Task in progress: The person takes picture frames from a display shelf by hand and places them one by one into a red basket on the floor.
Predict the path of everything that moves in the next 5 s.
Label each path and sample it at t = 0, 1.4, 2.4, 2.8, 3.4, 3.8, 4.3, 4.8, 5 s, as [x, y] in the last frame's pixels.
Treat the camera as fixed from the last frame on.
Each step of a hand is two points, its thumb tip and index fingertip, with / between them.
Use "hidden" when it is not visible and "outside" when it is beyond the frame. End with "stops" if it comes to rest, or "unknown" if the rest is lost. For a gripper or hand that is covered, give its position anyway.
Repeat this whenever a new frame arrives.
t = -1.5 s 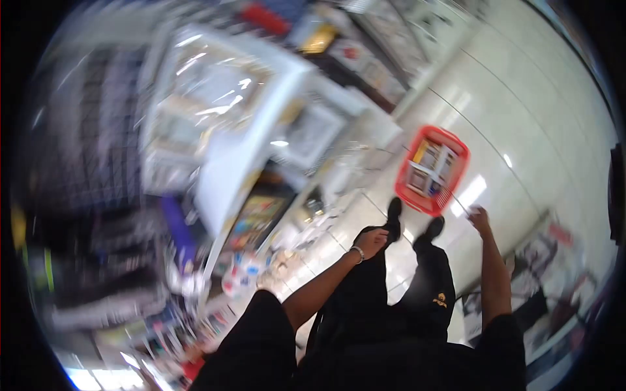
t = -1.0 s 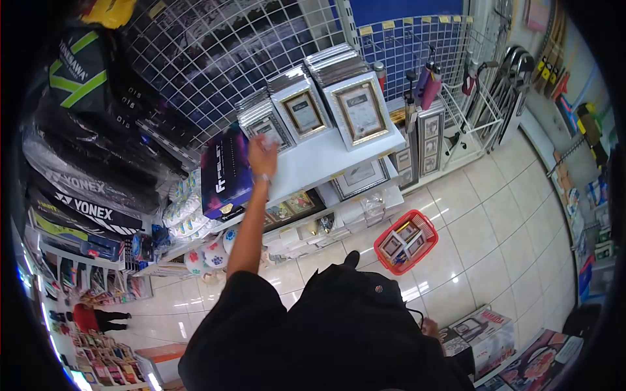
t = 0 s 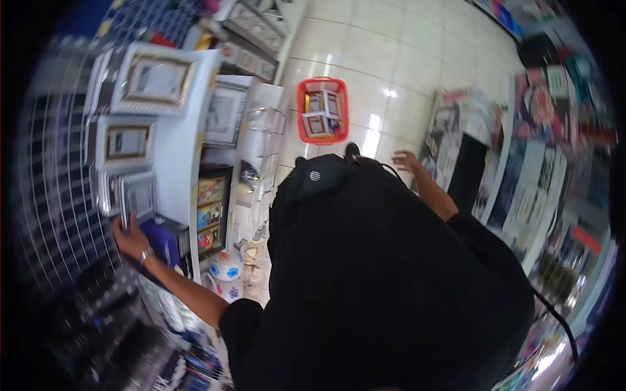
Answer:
small silver picture frame: [137, 197] [329, 120] [333, 124] stops
small silver picture frame: hidden hidden hidden [128, 192] [128, 192] [129, 191] [130, 193] [130, 205] [133, 210]
left hand: [132, 213]/[119, 217] [328, 118]/[327, 115] [324, 130]/[321, 128] [313, 167]/[310, 164] [211, 198]/[214, 192] [116, 206]/[99, 210] [123, 213]/[105, 215] [120, 221]/[111, 224] [112, 231]/[106, 232]
right hand: [396, 158]/[395, 154] [334, 114]/[331, 110] [340, 114]/[336, 107] [372, 133]/[374, 132] [383, 147]/[381, 148] [377, 161]/[375, 160] [380, 154]/[378, 151] [386, 162]/[385, 159] [390, 147]/[388, 148]

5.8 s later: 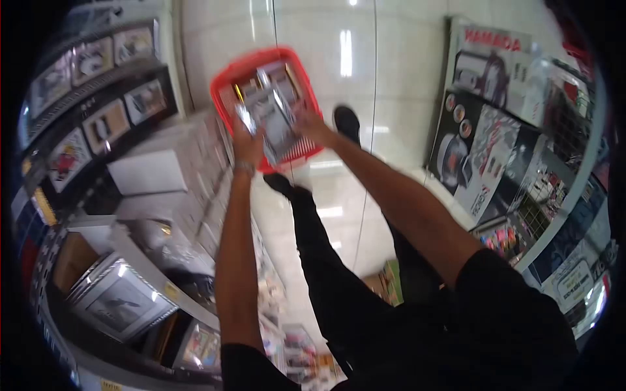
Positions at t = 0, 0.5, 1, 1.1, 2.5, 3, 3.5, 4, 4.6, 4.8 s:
small silver picture frame: [268, 122] [259, 98] [270, 94] [270, 94] hidden hidden hidden hidden hidden hidden
white picture frame with gold trim: hidden hidden hidden hidden outside outside hidden [269, 172] [253, 98] [251, 102]
left hand: [262, 123]/[245, 107] [269, 85]/[255, 80] [280, 83]/[265, 80] [280, 84]/[265, 82] unknown
right hand: [292, 129]/[289, 122] [364, 113]/[363, 100] [394, 131]/[392, 119] [393, 132]/[392, 120] [337, 213]/[336, 211] [391, 233]/[394, 222] [376, 336]/[363, 309] [284, 159]/[282, 147] [261, 89]/[264, 85] [257, 93]/[264, 90]

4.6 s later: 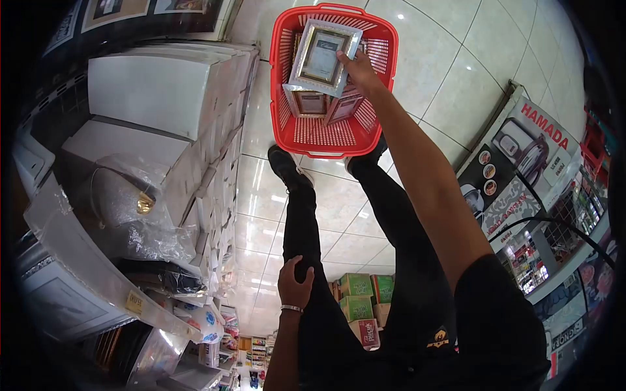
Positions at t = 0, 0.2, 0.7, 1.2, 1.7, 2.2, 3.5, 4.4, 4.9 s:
white picture frame with gold trim: [324, 57] [321, 61] [317, 53] [317, 52] [318, 55] [313, 58] stops
left hand: [311, 269]/[300, 258] [306, 262]/[299, 257] [304, 260]/[300, 259] [314, 171]/[307, 160] [308, 118]/[298, 94] [308, 117]/[298, 90] unknown
right hand: [338, 52]/[339, 50] [332, 54]/[336, 55] [323, 45]/[328, 46] [319, 58]/[329, 47] [323, 63]/[333, 54] [316, 74]/[341, 60] [443, 248]/[442, 249] [452, 283]/[451, 276] [455, 319]/[462, 309]

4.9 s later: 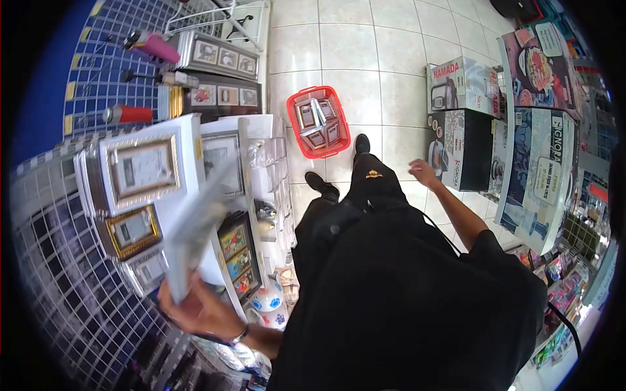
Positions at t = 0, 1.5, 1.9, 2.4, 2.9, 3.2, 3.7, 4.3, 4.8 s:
white picture frame with gold trim: [199, 230] [323, 110] stops
small silver picture frame: [149, 271] [149, 271] [149, 271] [149, 271] [149, 271] [150, 272] [152, 267] [153, 285] [250, 258]
left hand: [191, 269]/[173, 271] [316, 99]/[310, 95] [320, 104]/[310, 101] [330, 190]/[324, 189] [150, 286]/[140, 286] [149, 283]/[132, 289] [149, 280]/[133, 285] [151, 305]/[140, 306] [227, 282]/[205, 270]
right hand: [409, 172]/[410, 166] [352, 138]/[353, 133] [353, 139]/[354, 133] [359, 133]/[359, 132] [399, 126]/[398, 127] [406, 146]/[404, 146] [410, 161]/[409, 162] [409, 166]/[409, 166] [371, 127]/[361, 114]

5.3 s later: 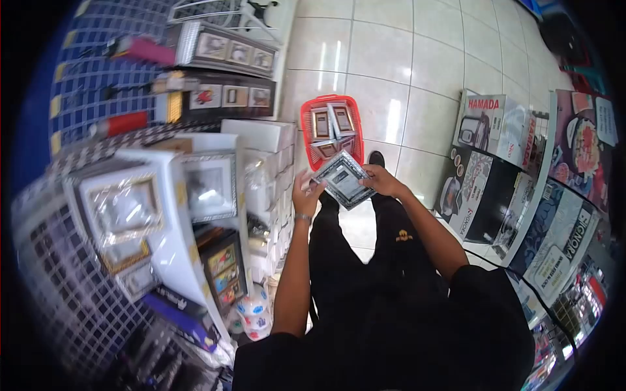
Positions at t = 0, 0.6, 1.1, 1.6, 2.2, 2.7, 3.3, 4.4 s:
small silver picture frame: [344, 180] [321, 122] stops
gold picture frame: [123, 252] [123, 252] [123, 252] [123, 252] [123, 252] [122, 255] [124, 246] [304, 221]
left hand: [325, 187]/[309, 177] [324, 218]/[312, 216] [319, 217]/[309, 216] [316, 211]/[305, 211] [311, 241]/[311, 238] [122, 289]/[110, 291] [120, 277]/[109, 281] [300, 229]/[290, 221]
right hand: [359, 182]/[354, 172] [324, 125]/[330, 121] [322, 128]/[327, 122] [323, 135]/[327, 123] [437, 155]/[439, 152] [395, 192]/[392, 190] [380, 194]/[383, 190] [324, 230]/[325, 210]

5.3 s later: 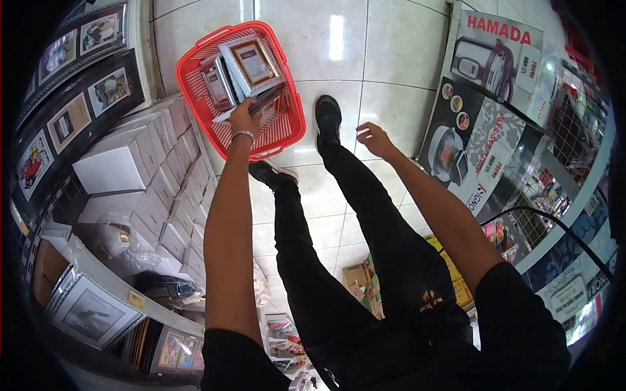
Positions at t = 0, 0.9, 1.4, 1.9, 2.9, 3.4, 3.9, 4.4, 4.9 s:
small silver picture frame: outside outside outside [123, 390] outside outside [251, 331] [313, 157] [346, 155]
left hand: [260, 112]/[255, 103] [268, 156]/[259, 147] outside outside outside unknown
right hand: [359, 137]/[357, 130] [372, 161]/[368, 148] [349, 190]/[347, 166] [378, 226]/[373, 205] [379, 235]/[374, 219] [368, 289]/[369, 268] [280, 386]/[266, 379] [328, 175]/[336, 173] [362, 169]/[371, 169]

